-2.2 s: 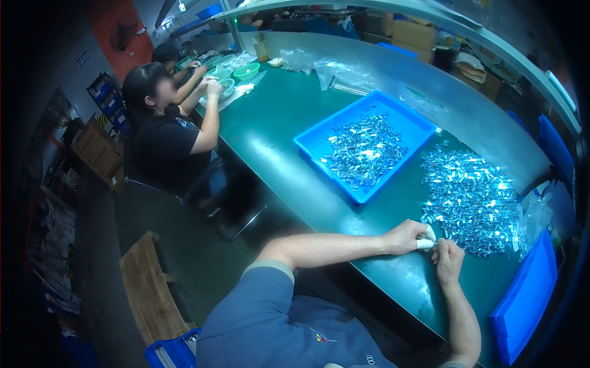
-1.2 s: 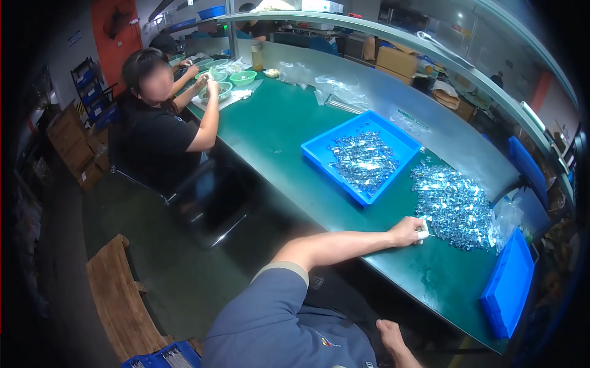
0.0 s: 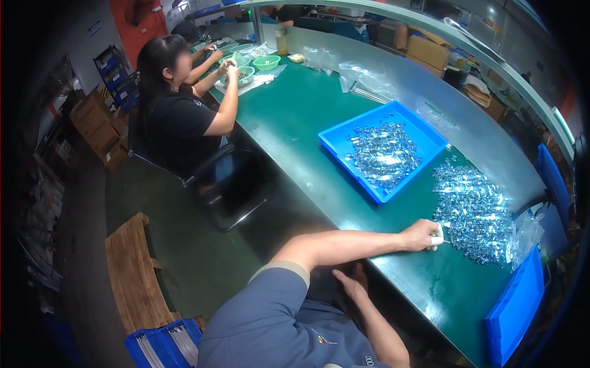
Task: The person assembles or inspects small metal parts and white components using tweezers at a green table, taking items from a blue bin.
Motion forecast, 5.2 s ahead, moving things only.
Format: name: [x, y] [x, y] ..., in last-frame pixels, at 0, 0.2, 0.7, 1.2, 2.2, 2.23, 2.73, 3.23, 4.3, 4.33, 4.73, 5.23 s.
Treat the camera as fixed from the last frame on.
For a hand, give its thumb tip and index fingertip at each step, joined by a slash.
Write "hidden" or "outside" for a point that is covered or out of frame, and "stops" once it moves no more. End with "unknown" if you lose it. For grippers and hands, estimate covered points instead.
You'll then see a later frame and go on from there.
thin metal rod tool: [444, 241] [443, 241] [443, 240] [443, 242] [439, 251] [440, 252] [440, 249] hidden [442, 249] stops
right hand: [333, 274]/[352, 262] [320, 279]/[341, 262] [319, 283]/[333, 261] [332, 281]/[332, 260] [441, 254]/[438, 253] [441, 255]/[438, 253] [461, 237]/[483, 213] [447, 190]/[480, 160] [443, 251]/[447, 244] [442, 252]/[446, 245] [442, 249]/[442, 253] [445, 248]/[440, 259]

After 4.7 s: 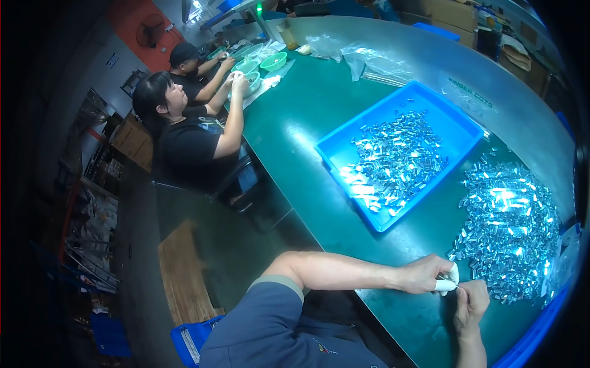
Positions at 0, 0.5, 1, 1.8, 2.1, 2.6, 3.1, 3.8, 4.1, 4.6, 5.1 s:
thin metal rod tool: [458, 287] [459, 286] [459, 284] [467, 272] [454, 278] [455, 271] [450, 279] [449, 280] [446, 281] [451, 276] [457, 270]
small shiny metal sleeve: hidden hidden hidden [449, 251] [449, 251] [440, 260] [442, 272] [443, 274] [443, 278] hidden hidden
left hand: [452, 289]/[450, 287] [454, 288]/[454, 282] [452, 289]/[451, 280] [421, 205]/[423, 197] [438, 243]/[448, 232] [430, 263]/[440, 253] [436, 276]/[443, 267] [437, 277]/[442, 268] [437, 280]/[443, 272] [417, 200]/[425, 191] [443, 243]/[448, 238]
right hand: [460, 288]/[460, 290] [466, 285]/[459, 295] [468, 282]/[460, 293] [482, 273]/[473, 280] [470, 277]/[463, 286] [466, 277]/[461, 282] [460, 282]/[454, 290] [449, 284]/[447, 291] [450, 285]/[448, 290] [462, 279]/[449, 292] [466, 278]/[457, 281]

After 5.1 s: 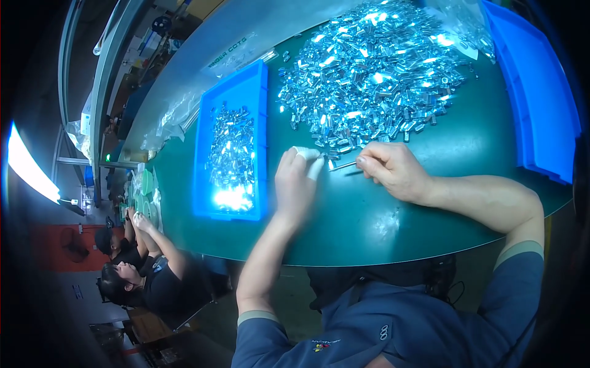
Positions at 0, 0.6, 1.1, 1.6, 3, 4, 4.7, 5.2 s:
thin metal rod tool: [346, 166] [363, 172] [368, 162] [357, 149] [351, 158] [383, 178] [364, 179] [338, 179]
small shiny metal sleeve: hidden [349, 177] [354, 170] [346, 158] [341, 164] [358, 183] [344, 185] hidden
left hand: [320, 161]/[316, 155] [350, 184]/[341, 175] [359, 177]/[349, 172] [349, 162]/[341, 159] [343, 169]/[337, 163] [361, 191]/[351, 187] [347, 191]/[339, 183] [255, 160]/[244, 147]
right hand: [361, 159]/[363, 168] [374, 168]/[372, 172] [371, 157]/[376, 165] [357, 140]/[361, 152] [352, 151]/[359, 165] [389, 167]/[392, 173] [367, 161]/[378, 182] [348, 166]/[360, 178]

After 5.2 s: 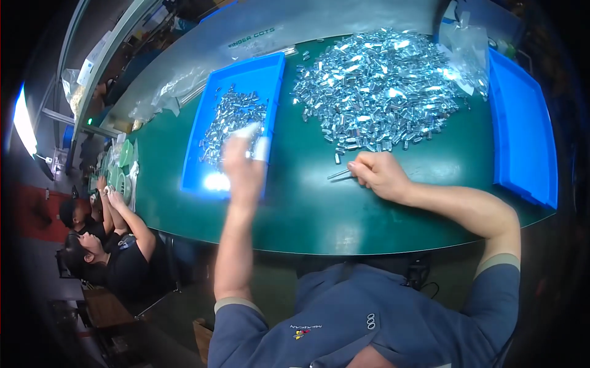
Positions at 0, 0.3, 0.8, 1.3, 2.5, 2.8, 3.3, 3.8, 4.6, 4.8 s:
thin metal rod tool: [340, 174] [341, 173] [352, 152] [351, 162] [358, 164] [350, 163] [343, 171] [347, 158] [353, 170] [353, 172]
small shiny metal sleeve: hidden hidden [327, 153] [336, 163] [347, 166] hidden hidden hidden hidden hidden
small shiny metal sleeve: hidden hidden hidden hidden hidden hidden hidden [332, 161] [341, 175] [342, 176]
left hand: [266, 141]/[260, 126] [330, 152]/[328, 142] [325, 158]/[324, 149] [336, 168]/[334, 160] [352, 171]/[349, 163] [288, 153]/[286, 146] [321, 124]/[317, 110] [328, 170]/[332, 147] [338, 181]/[340, 166] [342, 183]/[342, 173]
right hand: [352, 163]/[359, 176] [353, 165]/[360, 177] [365, 149]/[365, 157] [366, 154]/[365, 165] [365, 155]/[368, 174] [365, 152]/[366, 175] [356, 163]/[361, 182] [360, 158]/[358, 163] [363, 168]/[361, 171] [362, 169]/[364, 172]

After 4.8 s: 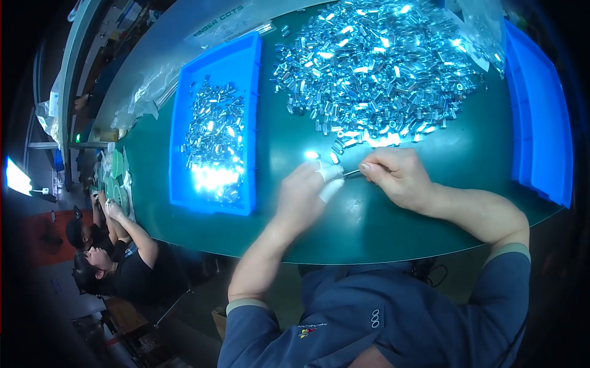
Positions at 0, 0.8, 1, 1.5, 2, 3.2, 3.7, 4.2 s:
small shiny metal sleeve: [340, 176] [328, 181] hidden hidden hidden hidden hidden hidden
small shiny metal sleeve: [312, 155] [312, 155] [312, 155] [312, 157] [312, 159] [342, 178] [345, 180] [347, 180]
left hand: [340, 184]/[339, 172] [323, 185]/[324, 176] [275, 165]/[271, 157] [317, 163]/[315, 151] [313, 166]/[305, 155] [348, 182]/[334, 179] [353, 184]/[345, 173] [354, 184]/[348, 177]
right hand: [363, 168]/[365, 170] [355, 169]/[369, 190] [358, 160]/[368, 183] [357, 160]/[366, 181] [357, 166]/[362, 175] [372, 155]/[378, 171] [364, 168]/[375, 178] [368, 161]/[376, 170]

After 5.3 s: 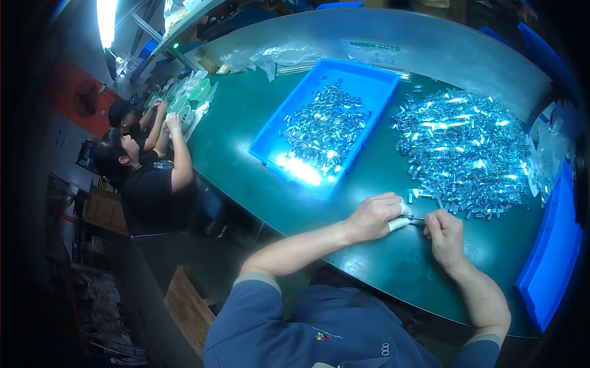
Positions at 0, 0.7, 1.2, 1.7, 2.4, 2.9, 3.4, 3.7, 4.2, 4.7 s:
thin metal rod tool: [418, 218] [421, 206] [419, 205] [417, 207] [421, 220] [423, 217] [422, 214] [426, 195] [426, 201] [424, 200]
small shiny metal sleeve: hidden hidden [401, 201] [406, 204] [415, 217] [417, 215] [414, 212] hidden hidden hidden
left hand: [406, 223]/[402, 215] [372, 170]/[373, 156] [397, 207]/[402, 196] [403, 210]/[404, 201] [414, 224]/[415, 213] [418, 222]/[416, 214] [413, 217]/[413, 209] [366, 158]/[366, 150] [411, 203]/[408, 195] [409, 204]/[408, 195]
right hand: [428, 215]/[427, 225] [438, 203]/[430, 217] [432, 206]/[429, 216] [429, 210]/[427, 215] [426, 220]/[426, 229] [430, 213]/[427, 228] [432, 215]/[429, 221] [440, 198]/[435, 204] [440, 204]/[436, 208] [436, 206]/[433, 209]

